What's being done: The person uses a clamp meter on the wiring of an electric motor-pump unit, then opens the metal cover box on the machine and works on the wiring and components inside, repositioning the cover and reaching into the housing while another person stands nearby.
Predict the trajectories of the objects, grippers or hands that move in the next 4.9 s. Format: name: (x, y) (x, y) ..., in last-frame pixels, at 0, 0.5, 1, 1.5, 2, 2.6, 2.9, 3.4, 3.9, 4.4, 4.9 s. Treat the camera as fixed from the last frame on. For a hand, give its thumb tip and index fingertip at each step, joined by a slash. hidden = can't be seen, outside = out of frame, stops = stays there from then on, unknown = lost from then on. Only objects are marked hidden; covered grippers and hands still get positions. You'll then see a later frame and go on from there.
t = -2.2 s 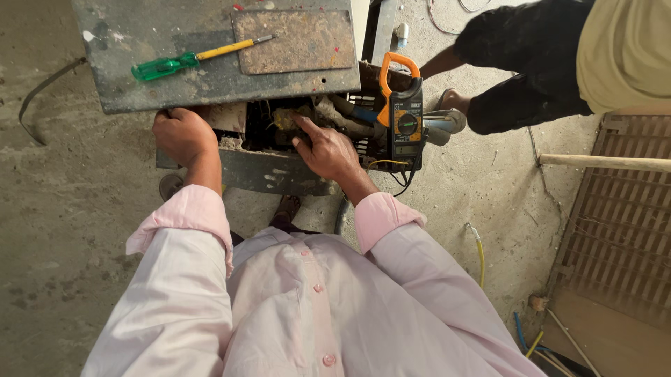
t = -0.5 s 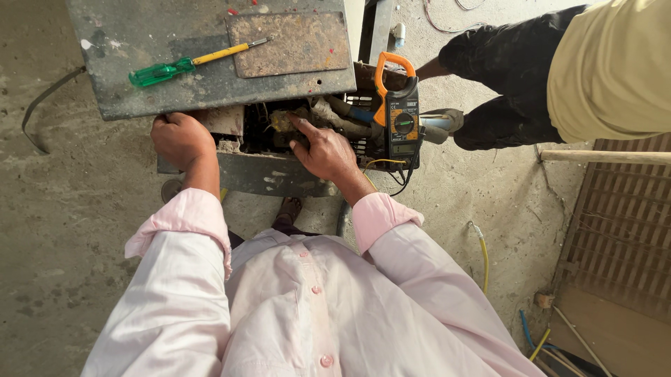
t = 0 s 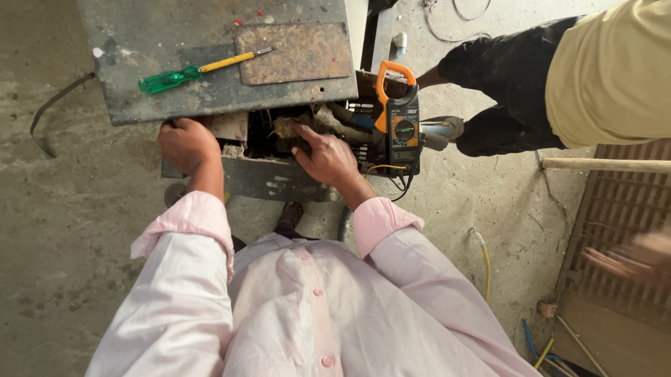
grey metal cover plate: (220, 52) (220, 52) (220, 52) (206, 47) (217, 41) (215, 41) (196, 17) outside outside outside outside
left hand: (176, 119)/(177, 123) (175, 114)/(175, 120) (180, 128)/(179, 137) (115, 81)/(124, 93) (124, 63)/(146, 70) (146, 72)/(154, 67) (132, 55)/(135, 50) (81, 35)/(84, 27) (79, 40)/(85, 33) outside outside
right hand: (296, 151)/(296, 121) (295, 150)/(299, 123) (298, 138)/(310, 130) (299, 117)/(312, 129) (292, 118)/(309, 137) (292, 129)/(308, 147) (292, 129)/(308, 149) (294, 133)/(309, 152) (293, 131)/(309, 150) (289, 140)/(306, 153) (286, 152)/(302, 162)

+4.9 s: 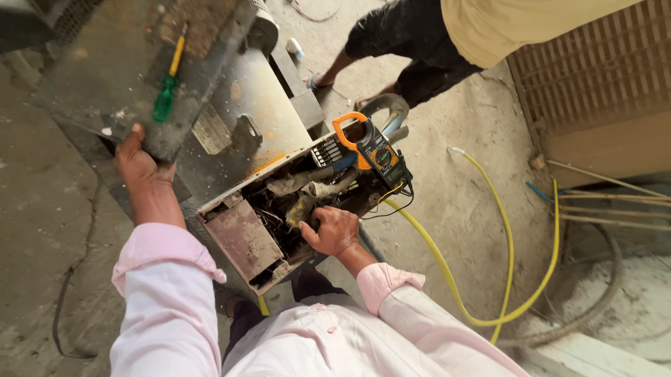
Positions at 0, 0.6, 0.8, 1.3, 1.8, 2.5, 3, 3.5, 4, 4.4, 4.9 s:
grey metal cover plate: (150, 65) (153, 69) (156, 70) (159, 64) (153, 66) (168, 95) hidden hidden hidden hidden hidden
left hand: (134, 117)/(142, 110) (147, 117)/(154, 109) (168, 128)/(158, 120) (167, 103)/(172, 101) (154, 99)/(164, 101) (219, 225)/(196, 220) (200, 213)/(169, 226) (206, 212)/(185, 224) (214, 212)/(198, 224) stops
right hand: (302, 224)/(317, 220) (303, 227)/(319, 224) (303, 226)/(319, 223) (303, 224)/(319, 220) (303, 224)/(320, 223) (298, 218)/(316, 218) (296, 219)/(310, 220) (323, 187)/(337, 191) stops

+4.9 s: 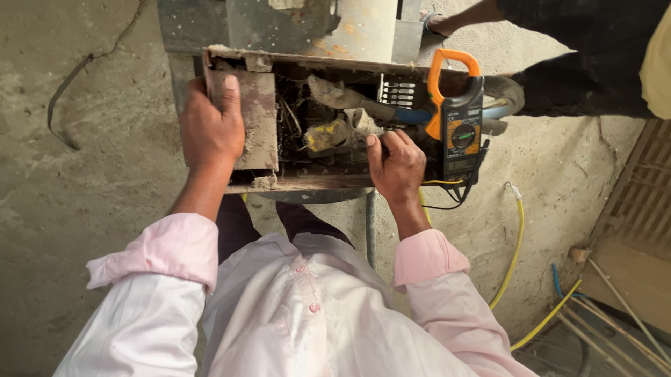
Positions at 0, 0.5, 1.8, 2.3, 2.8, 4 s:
thin white wire: (291, 115) (291, 115) (291, 115) (291, 115) (288, 126) (289, 150)
left hand: (234, 77)/(215, 84) (239, 76)/(221, 83) (239, 71)/(212, 76) (235, 60)/(213, 69) (235, 61)/(214, 74) (239, 66)/(216, 77)
right hand: (371, 133)/(383, 150) (370, 132)/(386, 150) (368, 129)/(382, 145) (296, 122)/(308, 107) (303, 137)/(307, 130) (297, 170)/(299, 163)

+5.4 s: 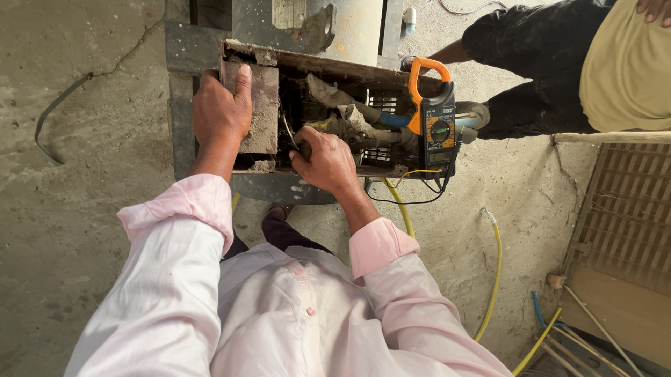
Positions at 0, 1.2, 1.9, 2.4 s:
left hand: (247, 67)/(225, 83) (244, 64)/(216, 75) (189, 128)/(176, 125) (195, 161)/(185, 142)
right hand: (294, 155)/(300, 144) (283, 191)/(302, 153) (377, 283)/(373, 296) (328, 286)/(331, 285)

